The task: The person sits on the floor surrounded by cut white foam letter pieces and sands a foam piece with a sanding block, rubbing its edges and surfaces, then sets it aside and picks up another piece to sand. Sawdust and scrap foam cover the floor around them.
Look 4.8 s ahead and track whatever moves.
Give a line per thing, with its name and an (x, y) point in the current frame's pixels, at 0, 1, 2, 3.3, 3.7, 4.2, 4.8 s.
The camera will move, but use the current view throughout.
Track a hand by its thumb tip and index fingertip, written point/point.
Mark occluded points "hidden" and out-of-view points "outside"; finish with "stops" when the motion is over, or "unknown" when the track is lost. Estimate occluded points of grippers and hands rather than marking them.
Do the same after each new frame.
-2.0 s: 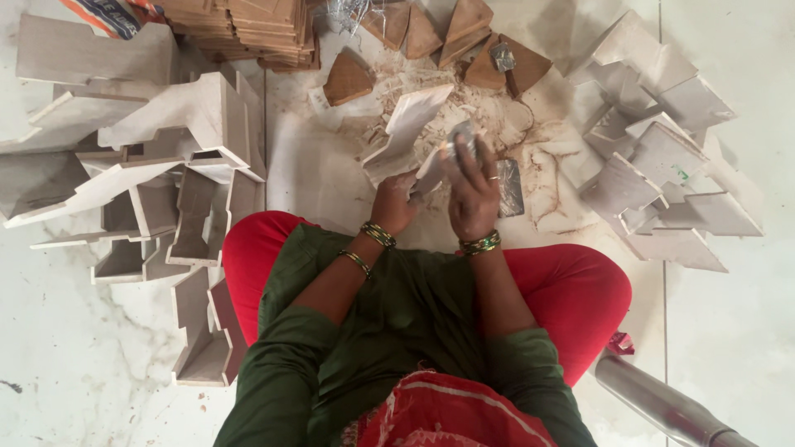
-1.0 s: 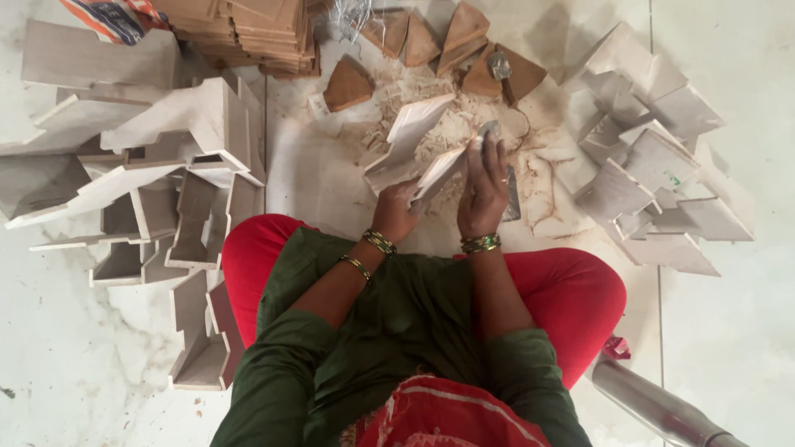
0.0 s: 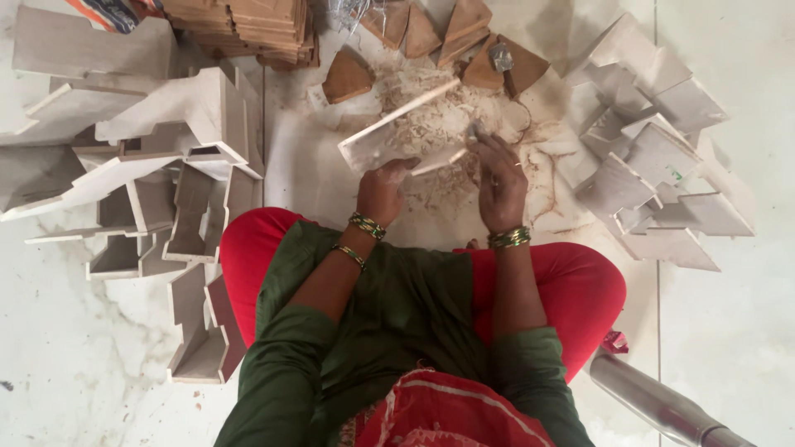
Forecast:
gray sanding block: (478, 142) (462, 152) (464, 146) (501, 140) (455, 152) (459, 158) (497, 138)
right hand: (482, 167)/(468, 143) (481, 176)/(459, 158) (471, 175)/(456, 148) (498, 168)/(494, 131) (474, 184)/(449, 159) (473, 180)/(457, 165) (495, 170)/(489, 153)

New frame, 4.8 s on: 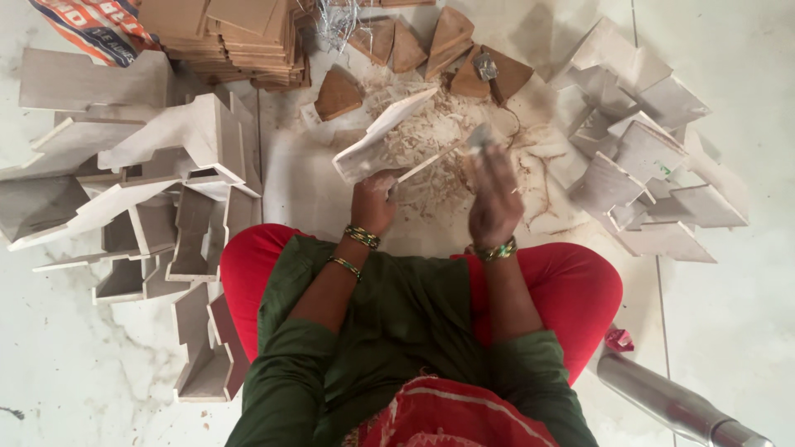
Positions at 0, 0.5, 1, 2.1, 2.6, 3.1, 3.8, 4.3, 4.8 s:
long white U-shaped foam piece: (391, 143) (398, 146) (415, 157) (372, 133) (240, 155) (67, 300) (114, 330) (93, 345) (142, 330)
gray sanding block: (482, 144) (493, 171) (449, 175) (416, 165) (408, 171) (441, 147) (460, 145) stops
left hand: (395, 184)/(407, 170) (393, 190)/(402, 176) (416, 185)/(406, 176) (392, 158)/(382, 152) (290, 186)/(272, 179) (153, 289)/(130, 285) (159, 330)/(139, 334) (147, 342)/(147, 342) (184, 334)/(175, 325)
right hand: (483, 175)/(475, 159) (477, 174)/(470, 152) (454, 176)/(450, 160) (426, 184)/(419, 168) (429, 187)/(423, 167) (459, 154)/(452, 147) (476, 148)/(469, 144) (474, 147)/(467, 140) (469, 151)/(462, 147)

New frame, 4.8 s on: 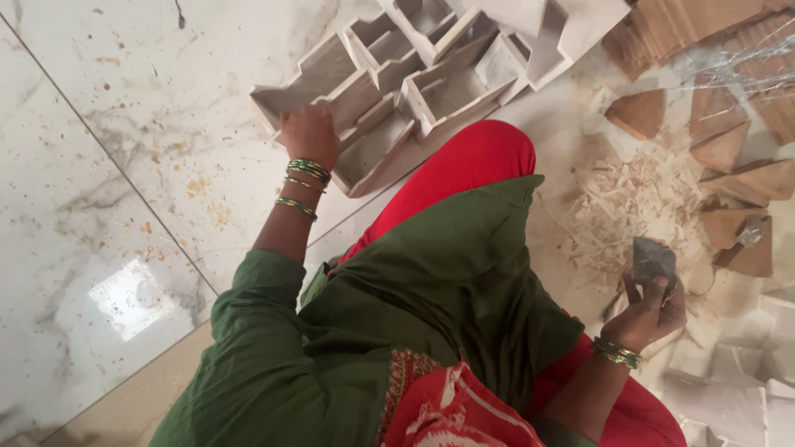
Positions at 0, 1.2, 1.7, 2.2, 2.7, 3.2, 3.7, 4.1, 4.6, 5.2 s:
long white U-shaped foam piece: (313, 93) (324, 116) stops
gray sanding block: (653, 266) (635, 296) (685, 357) (718, 414) (732, 431) (690, 346) (652, 248) (636, 242) (605, 220) (625, 262)
white foam piece with green mark: (732, 421) (732, 421) (732, 421) (732, 421) (726, 391) (665, 258) (611, 224) (601, 229) (612, 239) (604, 232)
left hand: (321, 127)/(323, 114) (581, 235)/(584, 205) (632, 338)/(650, 317) (665, 388)/(736, 384) (684, 392)/(702, 395) (647, 247)/(636, 228) (601, 208)/(586, 200) (596, 224)/(604, 210) (596, 173)/(616, 205) (592, 171)/(617, 205)
right hand: (663, 280)/(659, 270) (643, 315)/(646, 301) (684, 372)/(696, 360) (712, 424)/(723, 421) (724, 442)/(736, 439) (701, 366)/(704, 350) (621, 253)/(646, 229) (610, 247)/(632, 230) (572, 248)/(595, 223) (595, 265)/(609, 248)

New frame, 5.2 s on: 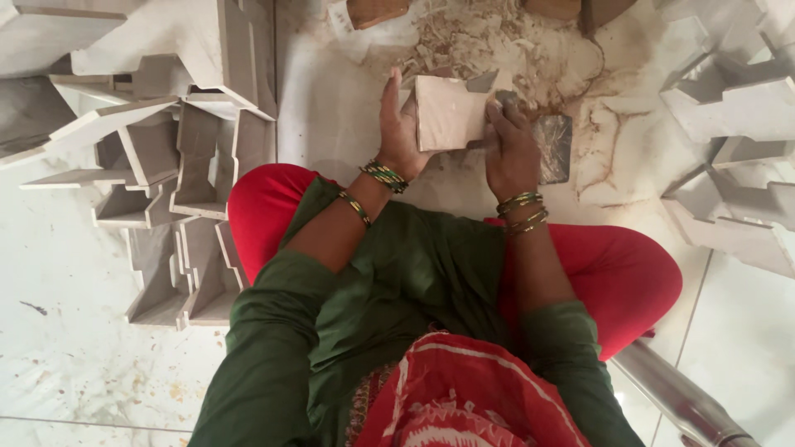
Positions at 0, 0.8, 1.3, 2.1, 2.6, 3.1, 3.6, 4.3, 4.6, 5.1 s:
gray sanding block: (507, 107) (447, 130) (456, 126) (446, 127) (512, 110) (451, 120) (466, 119) (461, 108) (429, 112) (472, 104)
left hand: (389, 76)/(446, 73) (398, 79)/(448, 79) (394, 79)/(447, 79) (399, 75)/(444, 76) (418, 81)/(449, 85) (402, 77)/(443, 85) (401, 76)/(442, 81) (400, 81)/(453, 91) (397, 79)/(456, 88) (407, 83)/(457, 91)
right hand: (487, 134)/(483, 109) (459, 178)/(445, 143) (458, 169)/(444, 134) (449, 170)/(438, 143) (495, 133)/(497, 103) (455, 154)/(446, 125) (467, 154)/(465, 123) (464, 142)/(447, 109) (437, 150)/(422, 117) (458, 137)/(448, 97)

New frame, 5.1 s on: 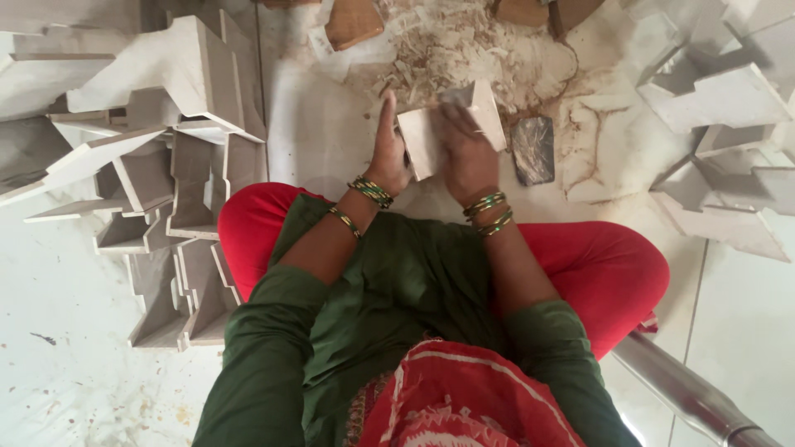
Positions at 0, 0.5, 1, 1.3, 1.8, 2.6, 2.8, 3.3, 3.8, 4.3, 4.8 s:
gray sanding block: (452, 112) (482, 110) (467, 101) (482, 96) (458, 134) (471, 123) (462, 129) (480, 133) (480, 123) (480, 122) (502, 112)
white foam piece with green mark: (447, 128) (441, 133) (439, 134) (438, 137) (441, 132) (443, 135) (440, 135) (449, 132) (445, 135) (426, 109) (444, 102)
left hand: (388, 97)/(438, 101) (411, 105)/(428, 102) (433, 136)/(429, 125) (436, 140)/(433, 127) (419, 110)/(426, 111) (383, 87)/(446, 90) (385, 88)/(450, 88) (391, 86)/(448, 91) (412, 93)/(464, 98) (408, 94)/(464, 111) (457, 130)/(440, 131)
right hand: (442, 145)/(428, 107) (469, 140)/(457, 104) (473, 132)/(458, 99) (484, 132)/(470, 92) (456, 169)/(442, 138) (495, 132)/(483, 114) (484, 135)/(479, 110) (490, 138)/(488, 123) (480, 131)/(483, 116) (481, 132)/(477, 116) (507, 122)/(503, 107)

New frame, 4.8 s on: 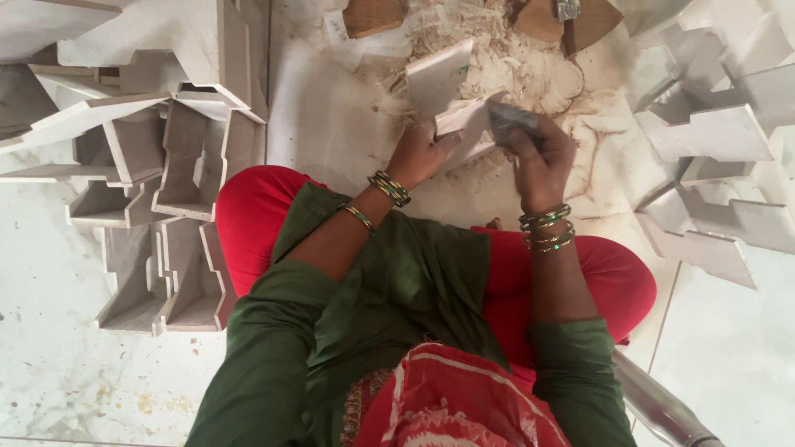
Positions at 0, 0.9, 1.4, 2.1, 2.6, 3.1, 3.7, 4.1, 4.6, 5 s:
gray sanding block: (511, 123) (433, 146) (429, 147) (451, 140) (439, 145) (431, 147) (476, 114) (478, 113) (460, 132) (536, 106)
white foam piece with green mark: (451, 106) (437, 100) stops
left hand: (462, 134)/(444, 134) (455, 150)/(461, 121) (449, 150)/(456, 123) (448, 152)/(451, 135) (442, 152)/(448, 137) (439, 157)/(437, 139) (436, 150)/(449, 131) (433, 150)/(449, 130) (440, 146)/(439, 135) (429, 150)/(452, 128)
right hand: (514, 133)/(512, 117) (447, 166)/(428, 141) (446, 169)/(432, 146) (470, 157)/(454, 134) (464, 160)/(448, 135) (456, 162)/(441, 143) (485, 140)/(474, 113) (485, 145)/(474, 120) (468, 156)/(462, 137) (537, 127)/(538, 96)

